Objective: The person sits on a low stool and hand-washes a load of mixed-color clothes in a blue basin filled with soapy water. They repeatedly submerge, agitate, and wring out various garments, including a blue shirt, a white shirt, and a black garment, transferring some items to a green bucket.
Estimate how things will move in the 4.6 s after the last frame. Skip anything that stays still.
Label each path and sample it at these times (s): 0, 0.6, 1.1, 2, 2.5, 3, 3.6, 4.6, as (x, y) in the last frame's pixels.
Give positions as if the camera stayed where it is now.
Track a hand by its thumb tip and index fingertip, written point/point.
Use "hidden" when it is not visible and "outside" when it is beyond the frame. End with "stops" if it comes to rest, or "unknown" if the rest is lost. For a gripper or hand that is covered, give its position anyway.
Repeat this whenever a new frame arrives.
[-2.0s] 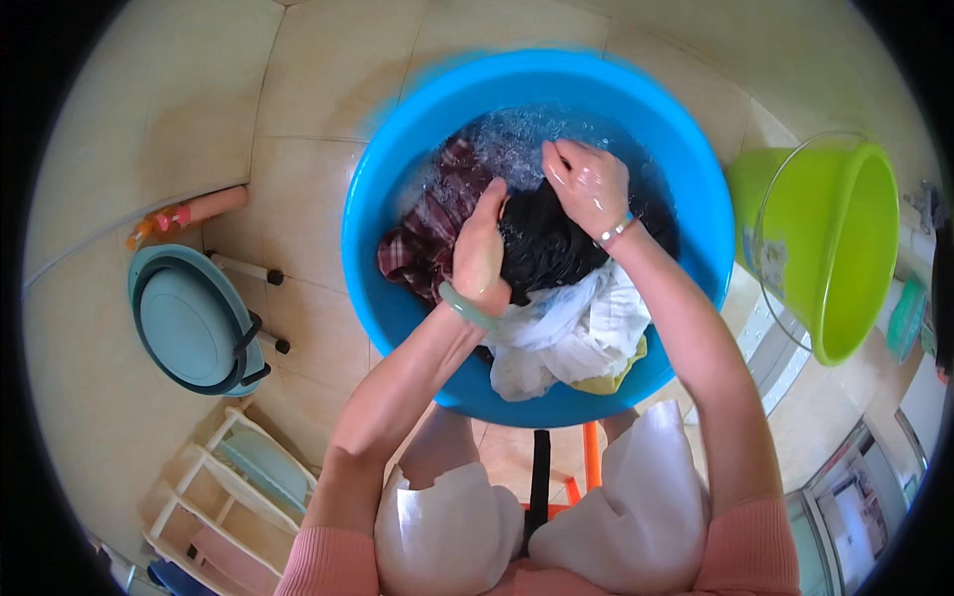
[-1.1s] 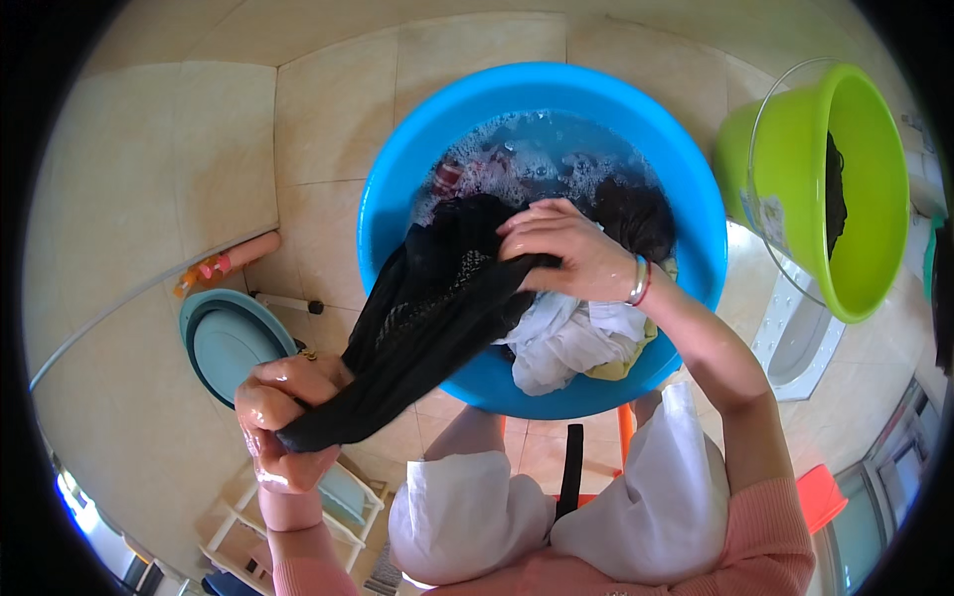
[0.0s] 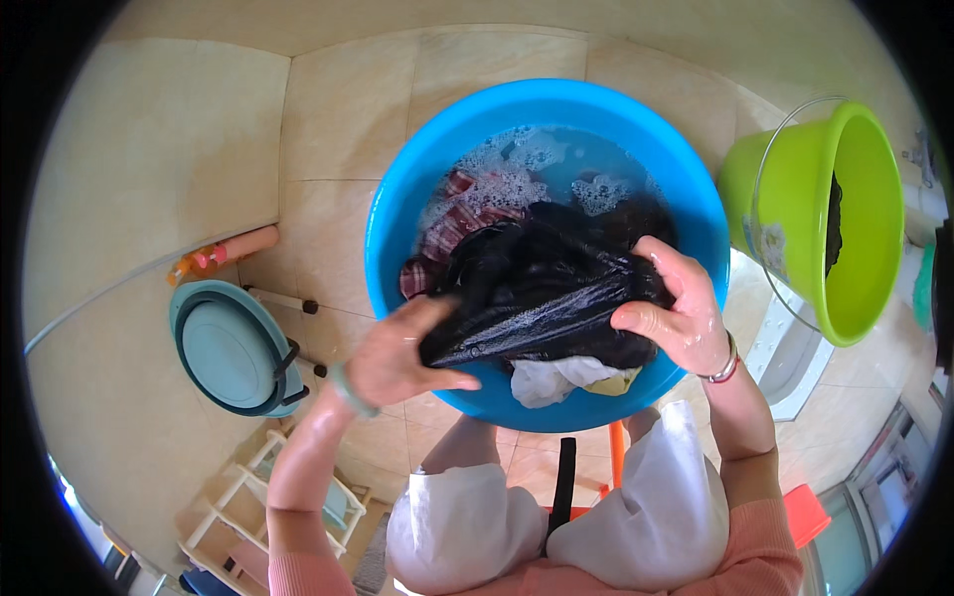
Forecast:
black garment: (537, 291) (542, 194) (545, 203) (532, 222) (543, 227) (576, 227) (543, 215) (559, 247)
left hand: (461, 378)/(444, 308) (524, 208)/(494, 162) (493, 178)/(488, 159) (503, 191)/(490, 175) (507, 203)/(519, 183) (496, 217)/(519, 206) (510, 191)/(498, 171) (509, 198)/(533, 197)
right hand: (598, 331)/(609, 274) (572, 200)/(573, 155) (506, 256)/(519, 239) (550, 179)/(564, 166) (478, 284)/(499, 269) (474, 227)/(490, 227) (551, 177)/(567, 162) (546, 159)/(559, 171)

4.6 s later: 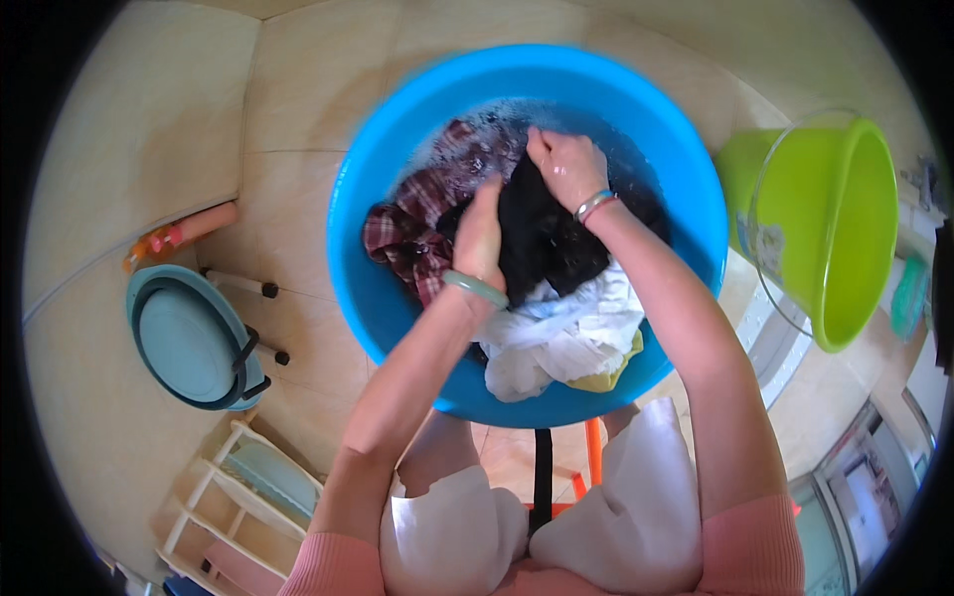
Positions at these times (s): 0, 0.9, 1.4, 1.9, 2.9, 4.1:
black garment: (540, 231) (502, 240) (536, 243) (508, 201) (529, 213) (539, 248)
left hand: (488, 175)/(513, 176) (438, 157)/(484, 164) (485, 167)/(501, 169) (467, 158)/(466, 142) (458, 167)/(478, 164) (470, 187)/(505, 194)
right hand: (530, 135)/(542, 149) (405, 308)/(426, 300) (524, 144)/(534, 148) (517, 160)/(524, 151) (551, 130)/(564, 138) (530, 137)/(544, 149)

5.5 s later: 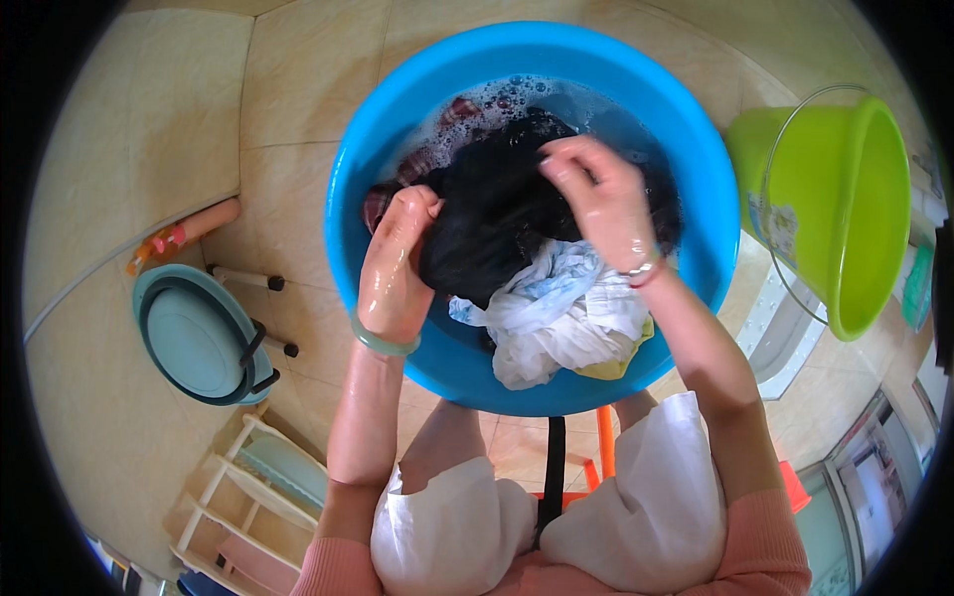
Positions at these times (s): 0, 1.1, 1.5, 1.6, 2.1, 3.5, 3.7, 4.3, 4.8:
black garment: (492, 206) (536, 187) (558, 176) (552, 180) (523, 200) (494, 201) (483, 194) (512, 194) (517, 190)
left hand: (425, 202)/(439, 176) (511, 216)/(514, 167) (498, 194)/(509, 183) (476, 172)/(486, 171) (451, 145)/(463, 178) (434, 148)/(466, 142) (444, 154)/(450, 157) (442, 172)/(454, 189) (450, 179)/(466, 182)
right hand: (555, 166)/(553, 156) (580, 229)/(582, 217) (665, 170)/(658, 162) (657, 165)/(650, 150) (433, 285)/(452, 265) (536, 188)/(548, 151) (465, 239)/(460, 220) (430, 229)/(448, 226) (439, 230)/(450, 225)

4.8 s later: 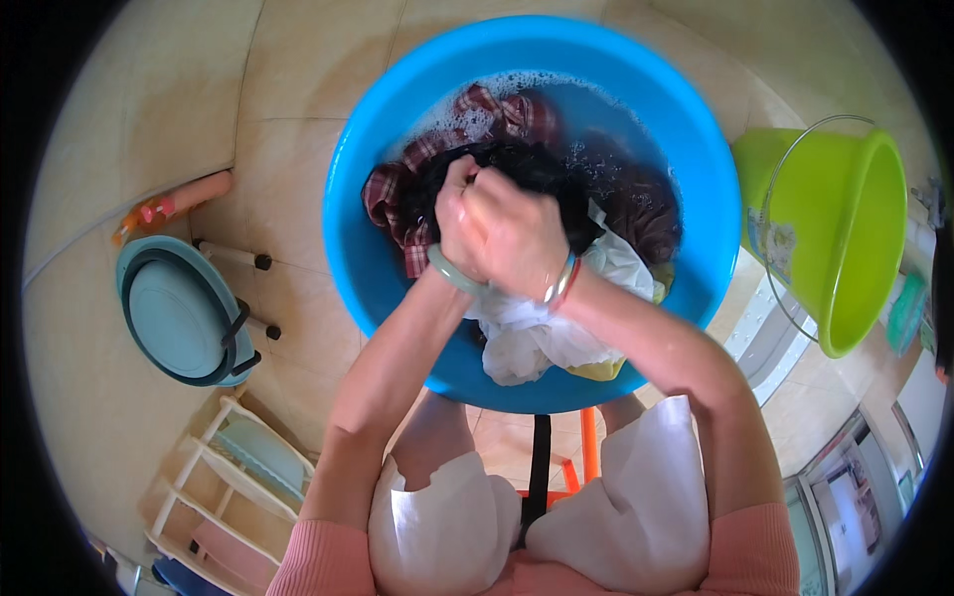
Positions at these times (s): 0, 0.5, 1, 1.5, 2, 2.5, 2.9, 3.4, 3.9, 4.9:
black garment: (534, 182) (529, 175) (537, 205) (551, 180) (580, 181) (554, 156) (499, 174) (505, 171) (553, 181) (563, 190)
left hand: (465, 163)/(481, 168) (488, 166)/(503, 169) (457, 211)/(431, 181) (585, 276)/(592, 249) (501, 192)/(487, 176) (543, 228)/(519, 189) (410, 168)/(433, 140) (419, 162)/(417, 158) (508, 217)/(514, 156) (495, 170)/(508, 177)
right hand: (452, 213)/(463, 209) (480, 210)/(492, 210) (632, 199)/(650, 216) (604, 118)/(589, 121) (700, 144)/(672, 115) (592, 192)/(594, 184) (552, 229)/(562, 209) (619, 185)/(630, 144) (686, 181)/(653, 164) (515, 137)/(523, 145)

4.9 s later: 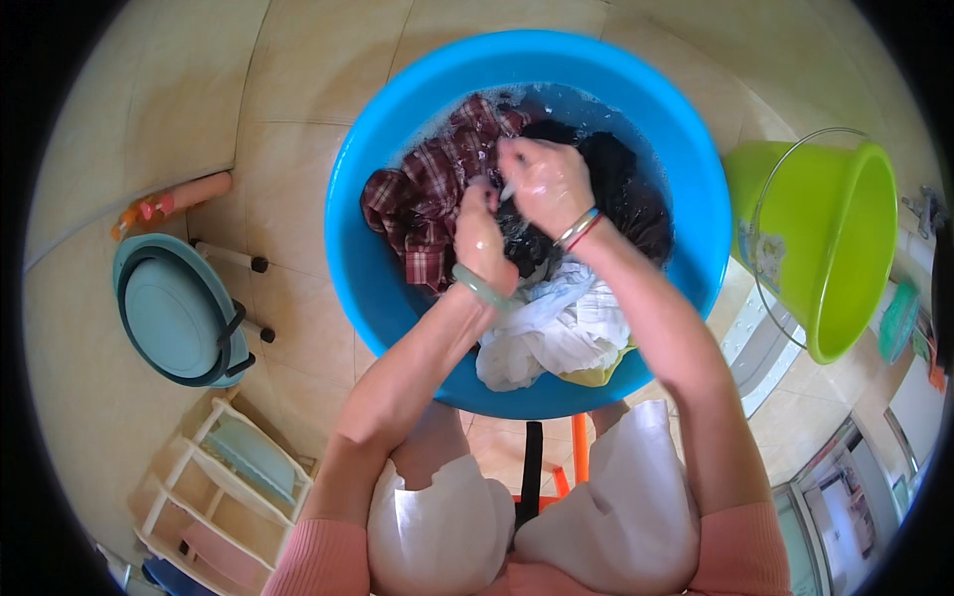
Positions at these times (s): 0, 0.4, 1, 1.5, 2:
left hand: (483, 183)/(495, 190) (461, 197)/(477, 198) (489, 190)/(512, 188) (493, 189)/(510, 198) (477, 192)/(490, 193)
right hand: (502, 151)/(509, 159) (458, 234)/(473, 237) (508, 146)/(521, 161) (522, 149)/(535, 161) (501, 154)/(510, 169)

